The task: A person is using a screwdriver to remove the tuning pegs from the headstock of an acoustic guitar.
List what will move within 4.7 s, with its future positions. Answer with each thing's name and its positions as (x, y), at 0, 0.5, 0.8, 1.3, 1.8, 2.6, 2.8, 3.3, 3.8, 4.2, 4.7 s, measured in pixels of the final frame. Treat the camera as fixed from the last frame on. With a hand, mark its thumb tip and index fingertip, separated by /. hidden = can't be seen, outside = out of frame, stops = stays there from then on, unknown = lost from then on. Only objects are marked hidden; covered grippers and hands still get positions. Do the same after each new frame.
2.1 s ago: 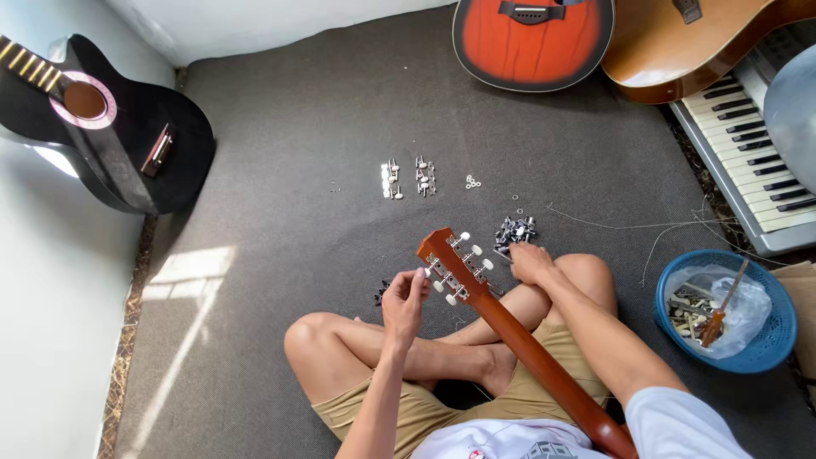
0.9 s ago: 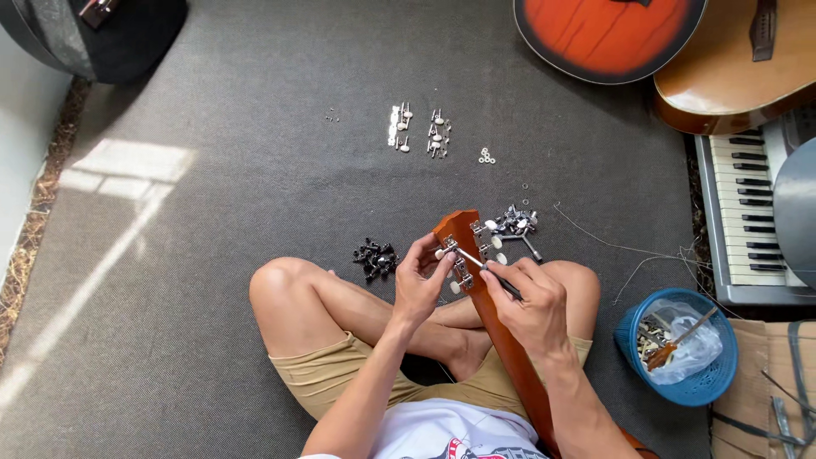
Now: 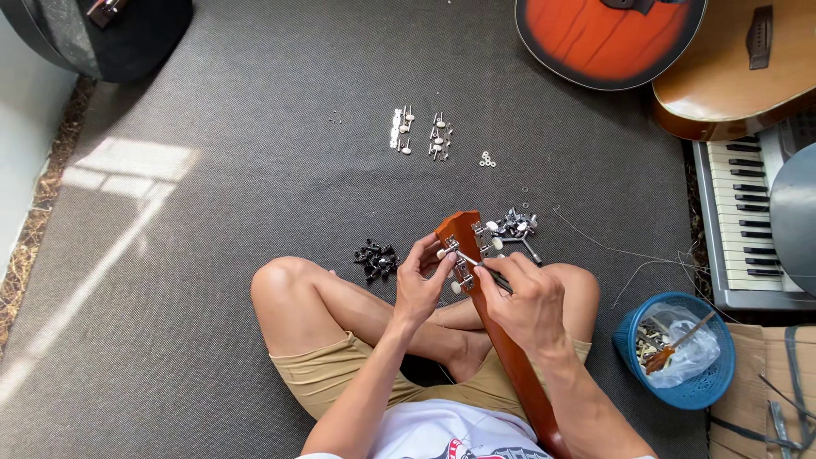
brown acoustic guitar: (510, 353) (509, 354) (511, 355) (509, 357) (505, 358) (506, 359) (508, 359) (510, 360) (515, 365) stops
black-handled screwdriver: (487, 270) (485, 270) (481, 268) (479, 268) (468, 268) (466, 267) (473, 268) (470, 269) (477, 273) (483, 276) (483, 288)
left hand: (454, 257)/(441, 229) (454, 256)/(442, 229) (453, 257)/(440, 230) (453, 258)/(440, 231) (453, 258)/(446, 238) (451, 261)/(445, 243) (452, 259)/(445, 242) (448, 261)/(444, 244) (452, 258)/(451, 239) (456, 260)/(456, 245) (452, 265)/(455, 250)
right hand: (480, 268)/(484, 267) (481, 268)/(487, 271) (479, 268)/(480, 272) (470, 263)/(478, 265) (509, 262)/(480, 299) (478, 253)/(483, 255) (469, 262)/(481, 259) (474, 272)/(476, 270) (479, 284)/(478, 267) (487, 285)/(489, 279) (476, 293)/(487, 287)

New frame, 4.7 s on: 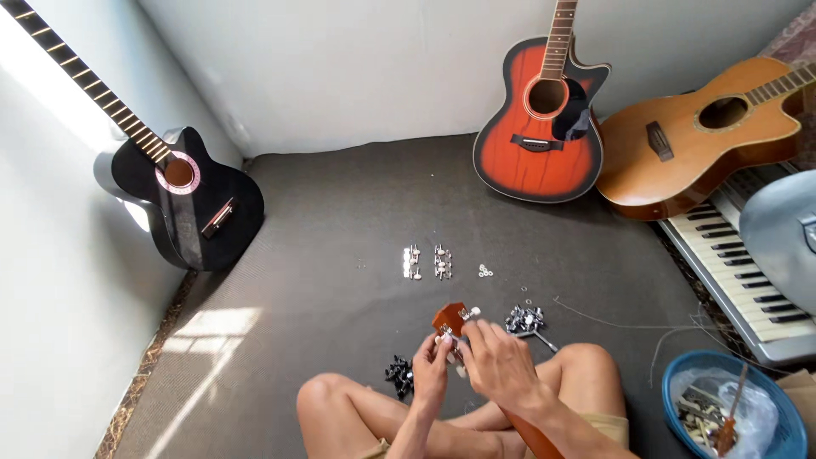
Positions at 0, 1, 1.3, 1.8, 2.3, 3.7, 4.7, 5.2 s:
brown acoustic guitar: (525, 431) outside (532, 451) (526, 429) stops
black-handled screwdriver: (464, 340) (456, 369) (451, 355) (460, 331) stops
tuning peg with white knob: (440, 338) (432, 355) (436, 350) (445, 342) stops
left hand: (449, 338)/(451, 328) (443, 357)/(436, 338) (445, 353)/(439, 335) (454, 343)/(448, 327) stops
right hand: (460, 346)/(468, 340) (459, 375)/(453, 361) (453, 362)/(452, 351) (463, 338)/(460, 327) (455, 341)/(461, 322) (461, 335)/(458, 325) stops

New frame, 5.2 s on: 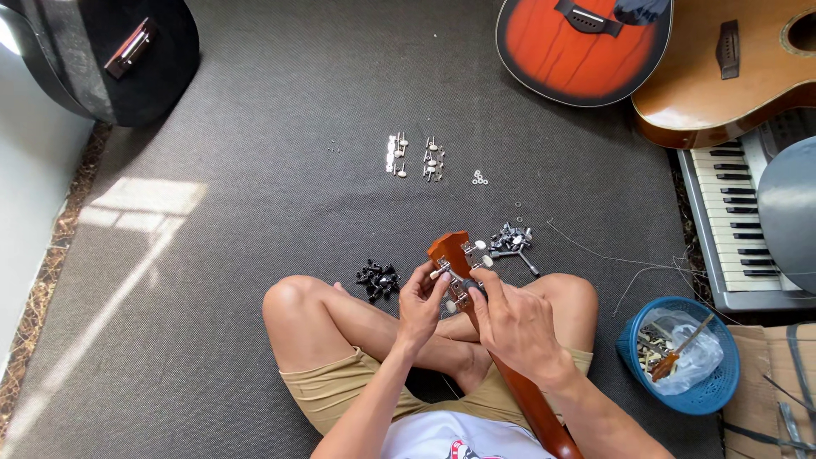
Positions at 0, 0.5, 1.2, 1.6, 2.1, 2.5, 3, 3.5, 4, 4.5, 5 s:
black-handled screwdriver: (469, 284) (465, 282) (466, 282) (467, 283) (467, 281) (468, 283) (467, 282) (468, 283) (470, 285) (503, 277) (467, 282)
right hand: (473, 291)/(476, 273) (471, 290)/(468, 272) (472, 290)/(471, 268) (472, 291)/(468, 266) (467, 291)/(467, 265) (464, 295)/(469, 263) (475, 287)/(470, 260) (472, 292)/(466, 269) (477, 294)/(474, 276) (522, 281)/(498, 268) (458, 276)/(453, 271)

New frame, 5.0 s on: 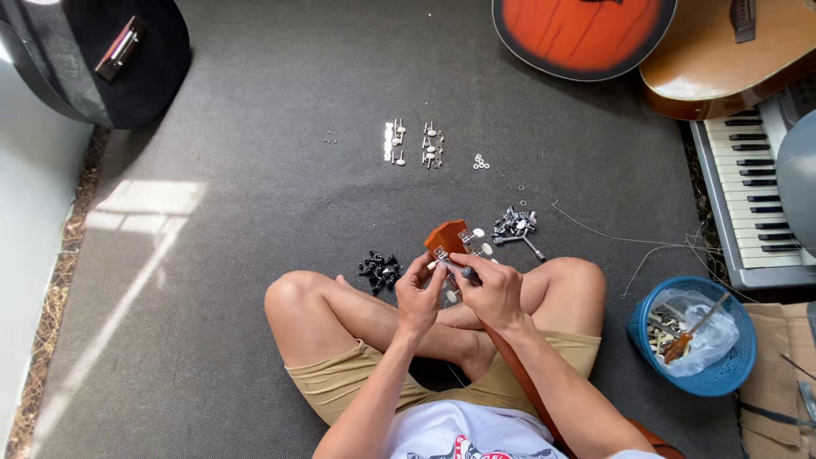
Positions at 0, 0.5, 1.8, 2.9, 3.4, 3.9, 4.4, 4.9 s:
brown acoustic guitar: (509, 356) (521, 357) (536, 370) stops
black-handled screwdriver: (465, 272) (529, 244) (567, 367) (559, 339) (487, 332) (498, 322) (493, 326) (520, 315)
tuning peg with white knob: (433, 264) (434, 265) (424, 286) (424, 286) (424, 286) (424, 286) (424, 286) hidden
left hand: (444, 266)/(439, 251) (446, 267)/(441, 251) (461, 311)/(458, 306) (464, 327)/(467, 322) (456, 332)/(457, 320) (463, 326)/(466, 317) (460, 337)/(460, 326) (426, 281)/(422, 278)
right hand: (456, 266)/(451, 261) (501, 246)/(497, 245) (558, 373)/(561, 368) (543, 344)/(542, 339) (462, 341)/(462, 333) (472, 331)/(473, 325) (468, 336)/(469, 331) (494, 324)/(497, 319)

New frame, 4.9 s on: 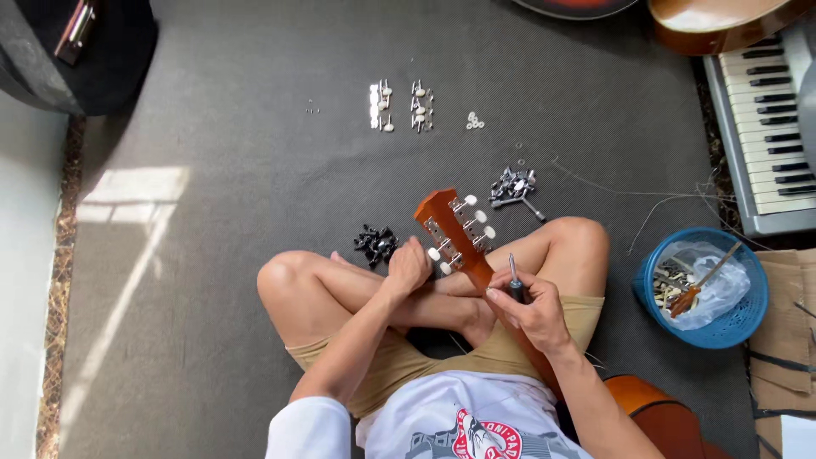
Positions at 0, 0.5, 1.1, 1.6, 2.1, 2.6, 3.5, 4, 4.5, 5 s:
black-handled screwdriver: (515, 282) (525, 276) (530, 276) (463, 277) (482, 273) (492, 271) (482, 273) (477, 279) stops
tuning peg with white knob: hidden hidden (398, 257) (438, 280) (452, 287) (461, 286) (453, 285) stops
left hand: (423, 251)/(419, 248) (418, 259)/(415, 250) (405, 263)/(393, 246) (427, 274)/(428, 270) (452, 285)/(448, 275) (417, 278)/(417, 252) (434, 282)/(434, 259) (443, 280)/(440, 263) (418, 276)/(432, 274) (434, 279)/(438, 274)
right hand: (488, 293)/(491, 288) (499, 285)/(502, 282) (504, 286)/(505, 281) (440, 292)/(442, 288) (458, 284)/(459, 279) (467, 280)/(469, 276) (456, 285)/(458, 280) stops

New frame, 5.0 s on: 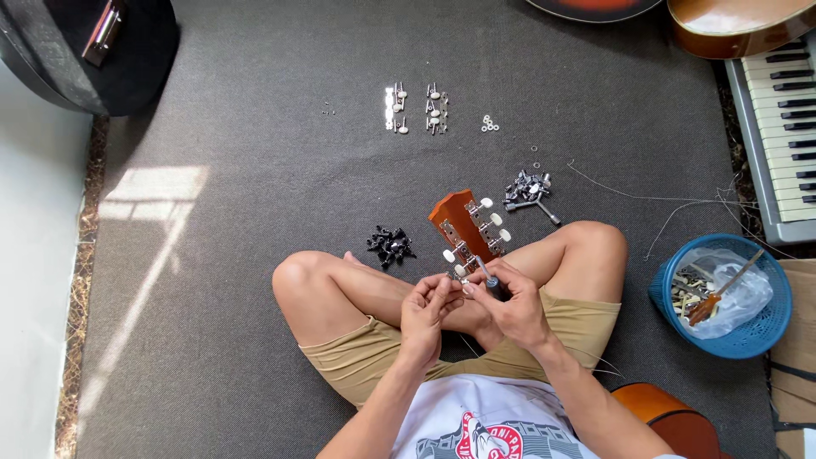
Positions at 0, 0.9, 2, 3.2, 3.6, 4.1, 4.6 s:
black-handled screwdriver: (490, 280) (479, 286) (487, 279) (561, 255) (626, 234) (623, 225) (622, 225)
tuning peg with white knob: (464, 287) (457, 285) (459, 280) (420, 270) (398, 191) (398, 161) (398, 160)
left hand: (446, 281)/(450, 276) (460, 283)/(455, 276) (456, 281)/(453, 273) (416, 270)/(411, 261) (394, 188)/(389, 187) (395, 157)/(390, 156) (393, 157)/(388, 157)
right hand: (468, 285)/(468, 280) (461, 286)/(457, 281) (460, 285)/(461, 275) (544, 248)/(540, 244) (616, 225)/(616, 226) stops

